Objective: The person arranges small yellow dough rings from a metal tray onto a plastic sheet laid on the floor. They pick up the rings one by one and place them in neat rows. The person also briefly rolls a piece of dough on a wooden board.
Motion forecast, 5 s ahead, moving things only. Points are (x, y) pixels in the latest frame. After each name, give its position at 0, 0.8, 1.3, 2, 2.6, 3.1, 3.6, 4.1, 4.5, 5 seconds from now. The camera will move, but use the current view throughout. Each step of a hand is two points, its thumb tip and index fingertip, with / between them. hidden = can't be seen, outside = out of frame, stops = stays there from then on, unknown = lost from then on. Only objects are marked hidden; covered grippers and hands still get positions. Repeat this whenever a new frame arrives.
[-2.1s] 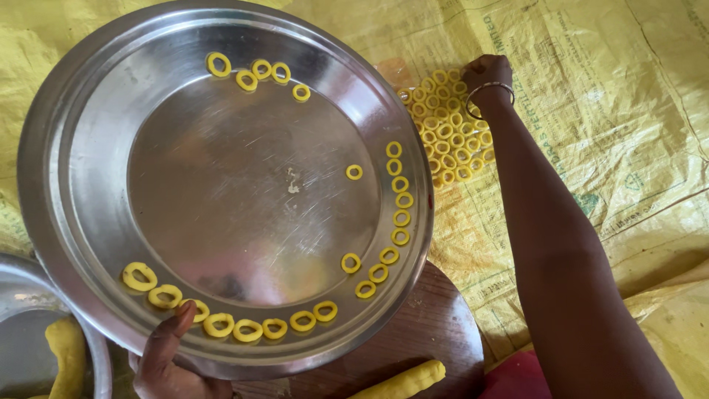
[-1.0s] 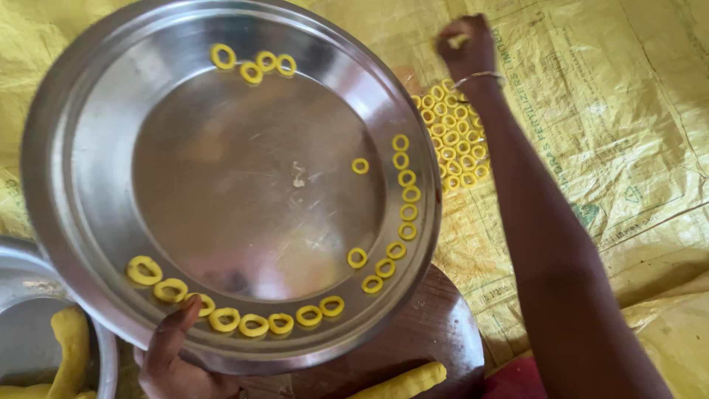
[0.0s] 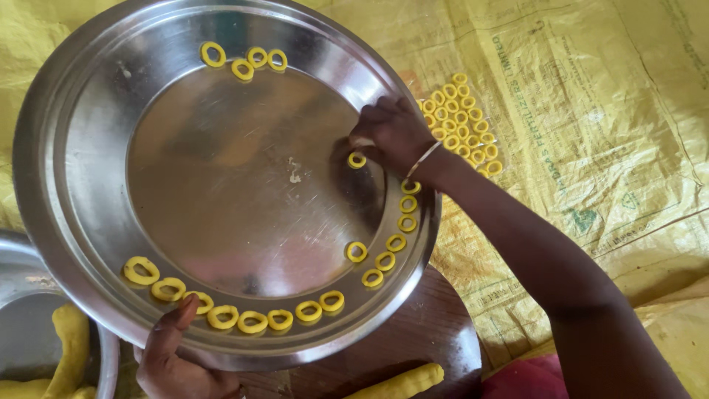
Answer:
large steel tray: (228, 182) (224, 184) (245, 181) (213, 180) (200, 183) (200, 182) (245, 182) (243, 180) (175, 181) (173, 182)
yellow dough ring: (357, 160) (460, 70) hidden hidden hidden hidden hidden hidden hidden hidden
yellow dough ring: (277, 60) (271, 63) (292, 57) (439, 44) (450, 59) hidden hidden hidden hidden hidden
yellow dough ring: (257, 57) (252, 61) (273, 54) (258, 64) (241, 66) (240, 67) (289, 66) (327, 55) (423, 77) hidden
yellow dough ring: (385, 133) (387, 132) (408, 137) (387, 130) (372, 127) (372, 125) (410, 144) (410, 144) (340, 110) (340, 111)
yellow dough ring: (387, 150) (388, 149) (408, 155) (389, 148) (373, 145) (374, 144) (413, 161) (410, 163) (344, 128) (344, 129)
yellow dough ring: (394, 166) (396, 166) (415, 172) (395, 165) (380, 162) (380, 161) (418, 177) (415, 181) (353, 145) (353, 145)
yellow dough ring: (411, 186) (401, 181) (419, 189) (400, 181) (386, 178) (387, 177) (422, 195) (419, 198) (361, 161) (361, 160)
yellow dough ring: (408, 204) (399, 198) (416, 208) (398, 200) (384, 197) (385, 195) (419, 215) (417, 216) (360, 179) (361, 179)
yellow dough ring: (407, 223) (400, 217) (415, 227) (398, 220) (384, 215) (385, 216) (417, 235) (414, 236) (361, 198) (362, 198)
yellow dough ring: (395, 243) (389, 237) (403, 247) (386, 239) (373, 235) (374, 235) (404, 253) (401, 254) (352, 221) (353, 220)
yellow dough ring: (356, 252) (351, 247) (364, 253) (348, 249) (334, 247) (335, 247) (363, 259) (362, 261) (315, 237) (316, 236)
yellow dough ring: (384, 262) (380, 255) (392, 264) (375, 258) (363, 254) (363, 254) (391, 272) (389, 272) (343, 242) (344, 240)
yellow dough ring: (372, 278) (367, 272) (378, 280) (363, 275) (349, 273) (351, 272) (376, 288) (375, 289) (331, 261) (333, 259)
yellow dough ring: (331, 300) (328, 294) (338, 301) (322, 299) (309, 298) (310, 298) (335, 308) (333, 309) (289, 291) (294, 288)
yellow dough ring: (308, 311) (306, 305) (315, 310) (299, 309) (283, 309) (286, 309) (310, 317) (310, 318) (265, 306) (269, 303)
yellow dough ring: (280, 319) (278, 315) (287, 319) (269, 319) (254, 320) (255, 321) (282, 324) (280, 325) (233, 320) (238, 317)
yellow dough ring: (253, 321) (250, 318) (260, 320) (242, 323) (224, 324) (225, 325) (254, 325) (253, 325) (202, 329) (206, 324)
yellow dough ring: (223, 317) (221, 314) (231, 313) (211, 318) (192, 321) (193, 322) (224, 318) (224, 318) (166, 328) (172, 324)
left hand: (179, 305)/(179, 285) (181, 305)/(175, 288) (193, 303)/(185, 275) (173, 305)/(166, 284) (154, 308)/(147, 293) (154, 310)/(145, 297) (183, 312)/(187, 284) (191, 300)/(186, 279) (123, 304)/(121, 288) (133, 317)/(119, 299)
right hand: (366, 153)/(359, 143) (454, 73)/(454, 71) (354, 59)/(347, 47) (440, 37)/(444, 33) (453, 57)/(452, 53) (436, 77)/(434, 76) (328, 62)/(313, 51) (339, 55)/(342, 46) (425, 77)/(424, 73) (423, 67)/(420, 57)

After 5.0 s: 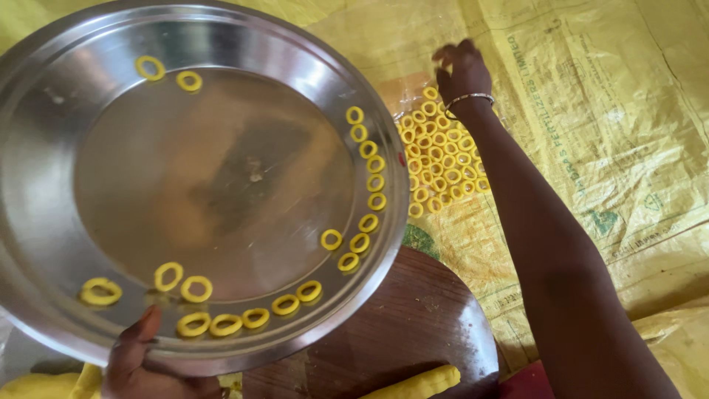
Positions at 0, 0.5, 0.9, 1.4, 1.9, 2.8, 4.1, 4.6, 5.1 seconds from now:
large steel tray: (194, 186) (206, 186) (182, 181) (171, 188) (175, 183) (157, 186) (140, 191) stops
yellow dough ring: (354, 115) (383, 127) (447, 65) (431, 86) hidden hidden hidden hidden hidden
yellow dough ring: (359, 133) (383, 148) (344, 129) (327, 122) (345, 129) (420, 97) hidden hidden hidden
yellow dough ring: (368, 149) (392, 167) (355, 145) (339, 136) (354, 144) (329, 139) (397, 108) (400, 86) (395, 81)
yellow dough ring: (376, 164) (398, 183) (363, 160) (348, 150) (362, 157) (340, 151) (327, 151) stops
yellow dough ring: (376, 183) (396, 201) (363, 178) (349, 168) (364, 176) (343, 170) (333, 169) stops
yellow dough ring: (377, 202) (396, 222) (367, 196) (353, 186) (367, 196) (346, 188) (336, 185) stops
yellow dough ring: (368, 223) (386, 241) (359, 217) (347, 208) (359, 217) (341, 209) (333, 207) stops
yellow dough ring: (331, 239) (347, 252) (323, 235) (312, 230) (323, 235) (306, 230) (298, 230) stops
yellow dough ring: (359, 243) (377, 260) (351, 237) (341, 229) (353, 236) (335, 230) (327, 227) stops
yellow dough ring: (348, 262) (364, 277) (342, 256) (331, 249) (343, 256) (327, 249) (320, 247) stops
yellow dough ring: (309, 290) (324, 303) (305, 286) (294, 282) (307, 287) (291, 282) stops
yellow dough ring: (285, 305) (301, 314) (283, 300) (271, 299) (283, 302) (270, 298) stops
yellow dough ring: (255, 318) (274, 324) (254, 316) (243, 314) (255, 317) (241, 316) stops
yellow dough ring: (225, 325) (245, 328) (226, 324) (213, 325) (226, 326) (212, 327) (207, 328) stops
yellow dough ring: (193, 325) (213, 325) (192, 325) (179, 330) (192, 329) (177, 331) (170, 333) stops
left hand: (157, 317)/(143, 299) (168, 319)/(164, 286) (146, 318)/(169, 290) (131, 320)/(168, 287) (141, 324)/(149, 293) (123, 327)/(112, 297) (115, 338)/(104, 305) (116, 340)/(99, 310) (115, 337)/(109, 305)
right hand: (437, 70)/(433, 61) (388, 127)/(376, 120) (437, 65)/(439, 61) (423, 92)/(421, 84) (345, 125)/(338, 117) (414, 100)/(415, 92) (401, 103)/(402, 96) (401, 91)/(399, 84) (397, 92)/(395, 74)

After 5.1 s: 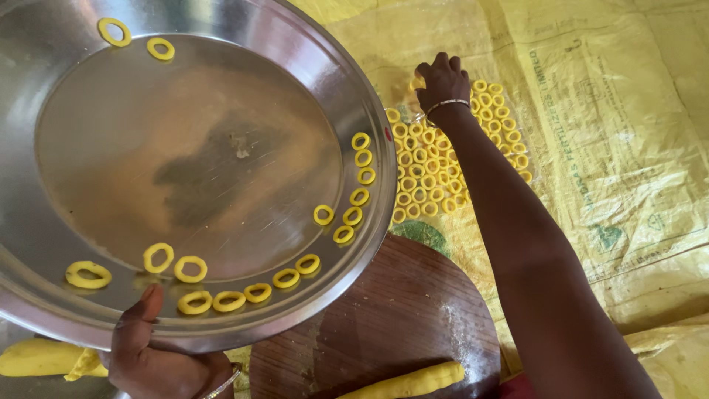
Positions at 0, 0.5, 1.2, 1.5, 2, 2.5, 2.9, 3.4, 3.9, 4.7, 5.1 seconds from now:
large steel tray: (177, 158) (180, 159) (191, 162) (186, 162) (160, 162) (169, 162) (169, 161) (87, 184) (98, 180) (46, 189) (25, 200)
yellow dough ring: (360, 141) (367, 143) (367, 154) (381, 107) (426, 107) hidden hidden hidden hidden hidden hidden
yellow dough ring: (363, 157) (369, 160) (375, 176) (372, 173) (346, 157) (358, 164) (356, 162) (373, 102) (368, 109) hidden hidden
yellow dough ring: (367, 175) (372, 179) (379, 192) (376, 189) (350, 173) (363, 180) (363, 183) (266, 138) (291, 144) (294, 132) (337, 114)
yellow dough ring: (359, 196) (364, 200) (372, 210) (369, 207) (345, 193) (357, 199) (356, 201) (266, 161) (290, 166) (277, 188) (254, 178)
yellow dough ring: (323, 214) (328, 217) (336, 223) (332, 222) (309, 212) (321, 216) (319, 218) (233, 193) (256, 196) (246, 213) (225, 206)
yellow dough ring: (352, 215) (358, 219) (364, 228) (361, 225) (338, 212) (350, 218) (349, 220) (264, 183) (287, 189) (275, 209) (253, 198)
yellow dough ring: (343, 234) (348, 238) (355, 244) (353, 243) (330, 230) (341, 236) (341, 237) (260, 206) (281, 211) (271, 229) (251, 219)
yellow dough ring: (307, 264) (311, 267) (320, 271) (316, 271) (295, 261) (306, 265) (305, 267) (227, 251) (247, 251) (240, 268) (223, 259)
yellow dough ring: (286, 278) (290, 280) (298, 283) (294, 283) (272, 277) (284, 280) (284, 281) (205, 274) (226, 273) (220, 288) (204, 280)
yellow dough ring: (258, 293) (261, 295) (270, 295) (268, 296) (245, 293) (256, 294) (257, 295) (175, 301) (196, 297) (192, 309) (177, 304)
yellow dough ring: (228, 301) (232, 303) (244, 302) (239, 303) (214, 304) (227, 302) (228, 303) (140, 323) (162, 315) (161, 325) (145, 324)
yellow dough ring: (195, 303) (198, 303) (211, 301) (207, 303) (180, 306) (193, 304) (194, 305) (97, 338) (121, 328) (119, 337) (105, 339)
left hand: (146, 298)/(135, 269) (149, 298)/(124, 273) (168, 294)/(138, 268) (160, 297)/(144, 267) (119, 311)/(119, 280) (142, 304)/(126, 272) (142, 303)/(120, 283) (20, 331)/(27, 311) (69, 330)/(101, 313) (46, 360)/(48, 322) (27, 365)/(40, 329)
right hand: (419, 93)/(419, 76) (426, 119)/(422, 97) (376, 152)/(369, 141) (394, 110)/(391, 98) (419, 108)/(422, 105) (389, 111)/(385, 106) (360, 151)/(353, 145) (380, 96)/(379, 93) (375, 100)/(376, 97) (301, 120)/(297, 116) (340, 111)/(341, 106)

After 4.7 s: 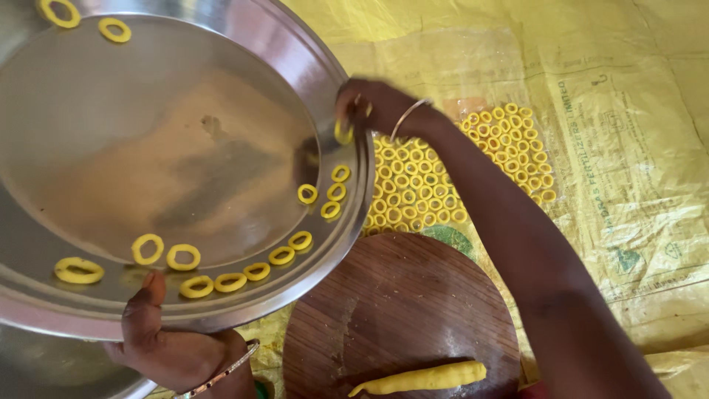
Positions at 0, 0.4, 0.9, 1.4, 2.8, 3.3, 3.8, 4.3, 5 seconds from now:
large steel tray: (157, 150) (134, 159) (127, 162) (107, 162) (95, 169) (81, 175) (79, 175) (66, 177) (47, 184)
yellow dough ring: (343, 132) (376, 122) hidden hidden hidden hidden hidden hidden hidden
yellow dough ring: (340, 173) (317, 164) (318, 169) (318, 158) hidden hidden hidden hidden hidden
yellow dough ring: (307, 194) (286, 187) (287, 191) (282, 195) (282, 187) (345, 132) (341, 141) hidden hidden
yellow dough ring: (336, 192) (314, 181) (315, 186) (309, 189) (298, 191) (286, 187) (285, 188) (293, 173) (331, 130)
yellow dough ring: (330, 209) (310, 200) (311, 204) (306, 207) (298, 205) (284, 204) (283, 206) (278, 209) (262, 204)
yellow dough ring: (300, 241) (282, 233) (283, 236) (280, 240) (275, 237) (262, 236) (262, 238) (258, 241) (243, 239)
yellow dough ring: (281, 256) (265, 250) (266, 252) (264, 257) (260, 254) (248, 254) (247, 254) (243, 258) (230, 255)
yellow dough ring: (257, 272) (241, 268) (243, 270) (241, 273) (240, 271) (229, 271) (228, 271) (224, 275) (210, 274)
yellow dough ring: (230, 282) (213, 281) (216, 281) (216, 286) (217, 283) (206, 283) (206, 284) (202, 288) (189, 290)
yellow dough ring: (196, 287) (180, 289) (183, 289) (182, 294) (184, 291) (174, 293) (173, 295) (170, 298) (155, 302)
left hand: (144, 294)/(140, 266) (123, 299)/(127, 273) (133, 290)/(120, 268) (129, 308)/(125, 279) (132, 304)/(129, 280) (121, 302)/(117, 287) (120, 303)/(116, 284) (119, 310)/(109, 293) (102, 322)/(98, 306)
right hand: (351, 122)/(348, 117) (379, 120)/(380, 115) (352, 115)/(344, 109) (323, 146)/(319, 146) (286, 178)/(284, 174) (347, 128)/(349, 124) (332, 111)/(331, 104) (295, 163)/(289, 163) (335, 126)/(334, 125)

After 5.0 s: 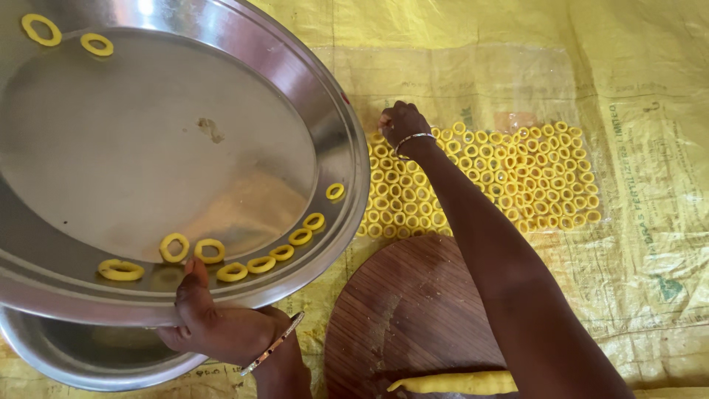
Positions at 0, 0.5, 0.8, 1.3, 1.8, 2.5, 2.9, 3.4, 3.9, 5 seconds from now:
large steel tray: (155, 150) (143, 146) (143, 150) (118, 166) (112, 161) (83, 162) (47, 206) (54, 203) (51, 179) (23, 206)
yellow dough ring: (335, 191) (337, 195) (337, 123) (367, 131) hidden hidden hidden hidden hidden hidden
yellow dough ring: (314, 222) (314, 227) (311, 224) (285, 218) (287, 218) (276, 186) (324, 146) (324, 159) hidden hidden
yellow dough ring: (300, 236) (301, 241) (296, 239) (272, 236) (273, 236) (270, 237) (224, 239) (233, 239) (252, 235) (338, 150)
yellow dough ring: (281, 252) (284, 257) (278, 256) (253, 256) (255, 255) (251, 259) (206, 265) (215, 264) (234, 259) (214, 264)
yellow dough ring: (261, 264) (264, 266) (258, 268) (231, 272) (232, 271) (229, 275) (183, 287) (191, 285) (212, 276) (195, 285)
yellow dough ring: (232, 272) (236, 273) (228, 277) (199, 285) (200, 283) (197, 287) (150, 309) (158, 304) (183, 293) (163, 305)
left hand: (189, 283)/(181, 269) (190, 282)/(193, 265) (182, 291)/(168, 273) (153, 297)/(129, 280) (149, 300)/(131, 276) (146, 306)/(139, 283) (92, 334)/(46, 333) (93, 333)/(78, 320) (128, 325)/(110, 309) (117, 329)/(103, 318)
right hand: (383, 128)/(382, 126) (335, 188)/(332, 186) (346, 120)/(340, 112) (369, 129)/(370, 123) (373, 124)/(370, 117) (288, 178)/(281, 174) (327, 145)/(331, 139) (322, 170)/(322, 160) (268, 192)/(255, 191) (331, 152)/(335, 146)

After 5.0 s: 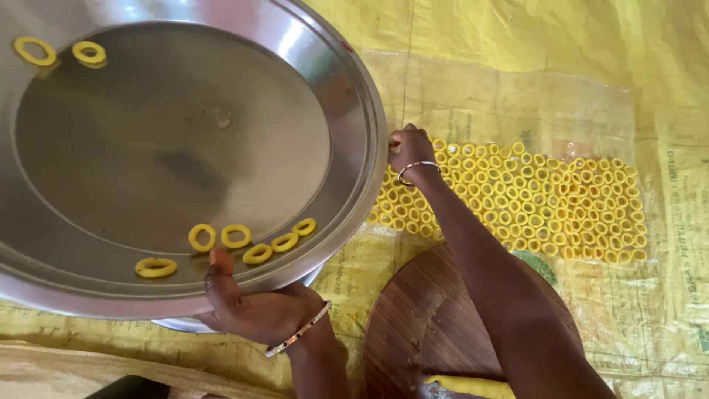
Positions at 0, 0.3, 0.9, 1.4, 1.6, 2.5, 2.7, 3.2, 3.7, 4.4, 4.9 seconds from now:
large steel tray: (168, 144) (173, 143) (195, 119) (173, 139) (186, 139) (195, 114) (207, 111) (190, 144) (212, 138) (209, 120) (229, 111)
yellow dough ring: (304, 226) (307, 225) (328, 225) (409, 118) (407, 140) hidden hidden hidden hidden hidden hidden
yellow dough ring: (285, 242) (287, 240) (308, 238) (291, 239) (296, 239) (311, 237) (317, 236) (420, 113) (420, 132) hidden hidden
yellow dough ring: (257, 254) (260, 251) (282, 246) (263, 251) (269, 249) (284, 244) (291, 242) (271, 250) (279, 246) (289, 243) (302, 241)
left hand: (221, 266)/(206, 255) (221, 269)/(218, 247) (246, 264)/(229, 247) (229, 270)/(212, 256) (234, 272)/(237, 247) (248, 262)/(229, 246) (253, 256)/(242, 244) (238, 268)/(226, 250) (239, 261)/(230, 246) (252, 256)/(239, 237) (261, 255)/(246, 240)
right hand: (388, 150)/(393, 146) (388, 152)/(392, 142) (320, 228)/(309, 225) (412, 110)/(415, 109) (402, 142)/(405, 140) (315, 210)/(307, 205) (308, 237)/(301, 230) (426, 104)/(427, 103) (410, 136)/(417, 131) (358, 139)/(344, 133) (302, 242)/(304, 231)

